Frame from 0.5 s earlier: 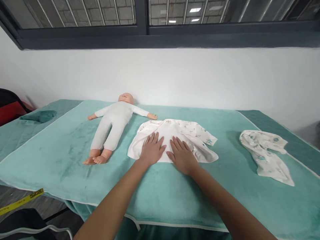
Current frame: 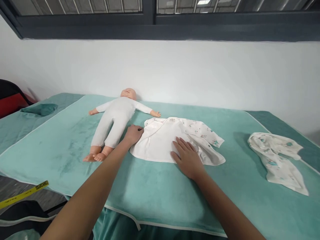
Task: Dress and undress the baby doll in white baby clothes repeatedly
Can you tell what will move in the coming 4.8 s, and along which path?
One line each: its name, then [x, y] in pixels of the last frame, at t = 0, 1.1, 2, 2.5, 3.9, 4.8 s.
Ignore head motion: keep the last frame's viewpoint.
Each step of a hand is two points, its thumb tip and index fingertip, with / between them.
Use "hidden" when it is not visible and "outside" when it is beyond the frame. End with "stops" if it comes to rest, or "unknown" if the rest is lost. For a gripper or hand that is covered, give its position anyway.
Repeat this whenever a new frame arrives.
left hand: [144, 131]/[144, 134] [156, 139]/[156, 133] [149, 130]/[150, 129] [147, 130]/[148, 130] [160, 128]/[163, 124] [166, 144]/[164, 135]
right hand: [173, 153]/[173, 143] [181, 150]/[177, 145] [226, 133]/[227, 125] [197, 138]/[204, 144] [178, 127]/[177, 122] [166, 134]/[167, 127]

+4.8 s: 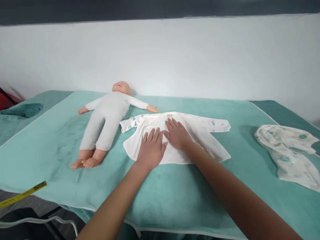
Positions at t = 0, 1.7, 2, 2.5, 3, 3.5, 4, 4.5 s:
baby doll with white cloth body: [111, 108] [111, 106] [143, 103] [178, 126] [178, 131] [177, 131] [175, 133] [173, 135]
white printed baby shirt: [170, 140] [170, 140] [170, 140] [170, 140] [151, 149] [151, 146] [148, 141] [150, 145]
left hand: [166, 143]/[163, 133] [96, 107]/[107, 113] [122, 111]/[133, 108] [165, 130]/[170, 127] [152, 129]/[161, 126] [141, 123]/[142, 122] [136, 122]/[134, 118] [143, 126]/[149, 124]

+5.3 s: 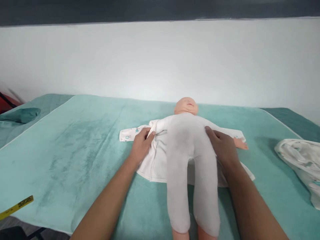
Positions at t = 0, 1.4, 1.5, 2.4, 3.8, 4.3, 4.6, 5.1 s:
baby doll with white cloth body: [189, 139] [204, 157] [205, 156] [198, 132] [202, 151] stops
white printed baby shirt: [158, 153] [170, 146] [169, 148] [196, 156] [194, 140] [186, 144] stops
left hand: [154, 132]/[154, 135] [157, 183]/[160, 184] [157, 187]/[159, 190] [204, 124]/[212, 123] [191, 119]/[197, 115] [162, 131]/[162, 131] [164, 137]/[159, 140] [169, 130]/[167, 134]
right hand: [205, 127]/[203, 139] [201, 134]/[198, 140] [201, 134]/[198, 140] [210, 136]/[208, 134] [213, 163]/[198, 147] [213, 137]/[209, 142] [194, 147]/[197, 142] [198, 150]/[206, 156]

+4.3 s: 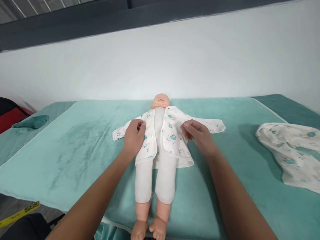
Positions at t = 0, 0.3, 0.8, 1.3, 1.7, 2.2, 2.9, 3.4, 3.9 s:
white printed baby shirt: [169, 135] [165, 135] [167, 135] [166, 135] [167, 130] [167, 132] [165, 135] [157, 135] [157, 135]
left hand: [145, 123]/[146, 124] [146, 129]/[143, 132] [150, 122]/[149, 126] [158, 126]/[156, 131] [169, 131]/[162, 137] [167, 132]/[164, 136] [159, 128]/[158, 130] [139, 146]/[140, 146] [135, 151]/[138, 152]
right hand: [184, 125]/[184, 130] [171, 135]/[175, 131] [171, 136]/[180, 142] [173, 132]/[169, 124] [170, 136]/[165, 122] [171, 135]/[166, 121] [174, 135]/[172, 122] [255, 149]/[265, 136] unknown

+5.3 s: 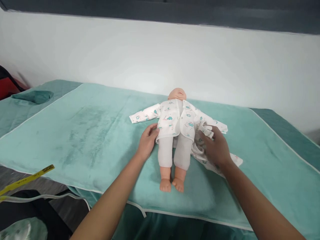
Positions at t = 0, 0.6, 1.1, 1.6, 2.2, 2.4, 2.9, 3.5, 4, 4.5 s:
white printed baby pants: [205, 148] hidden hidden hidden hidden hidden hidden [187, 214] [231, 221] [204, 180]
left hand: [160, 130]/[160, 125] [184, 146]/[182, 132] [150, 132]/[149, 132] [188, 153]/[180, 131] [194, 163]/[186, 149] [186, 151]/[183, 148] [192, 193]/[191, 179] [175, 180]/[176, 179] [202, 185]/[205, 166] [188, 144]/[186, 141]
right hand: [200, 132]/[202, 128] [189, 145]/[186, 133] [198, 171]/[207, 166] [196, 118]/[201, 135] [191, 145]/[181, 154] [201, 140]/[177, 142] [203, 143]/[182, 144] [189, 182]/[191, 189] [201, 167]/[202, 164] [201, 144]/[199, 144]

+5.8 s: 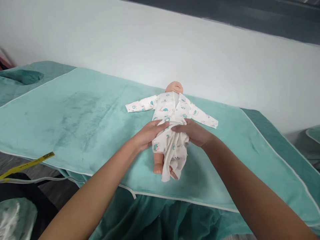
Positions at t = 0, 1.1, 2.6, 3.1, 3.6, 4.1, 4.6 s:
white printed baby shirt: [172, 108] [172, 108] [172, 108] [172, 108] [172, 108] [174, 110] [176, 115]
white printed baby pants: [171, 147] [174, 153] [164, 150] [165, 150] [165, 147] [167, 151] [167, 151]
left hand: [173, 124]/[174, 126] [175, 138]/[174, 142] [150, 138]/[151, 137] [156, 146]/[156, 133] [151, 135]/[153, 128] [168, 128]/[169, 121] [133, 119]/[131, 117]
right hand: [170, 131]/[166, 127] [169, 140]/[166, 138] [170, 141]/[174, 139] [175, 136]/[173, 134] [174, 136]/[170, 133] [177, 127]/[182, 125] [214, 134]/[216, 137]

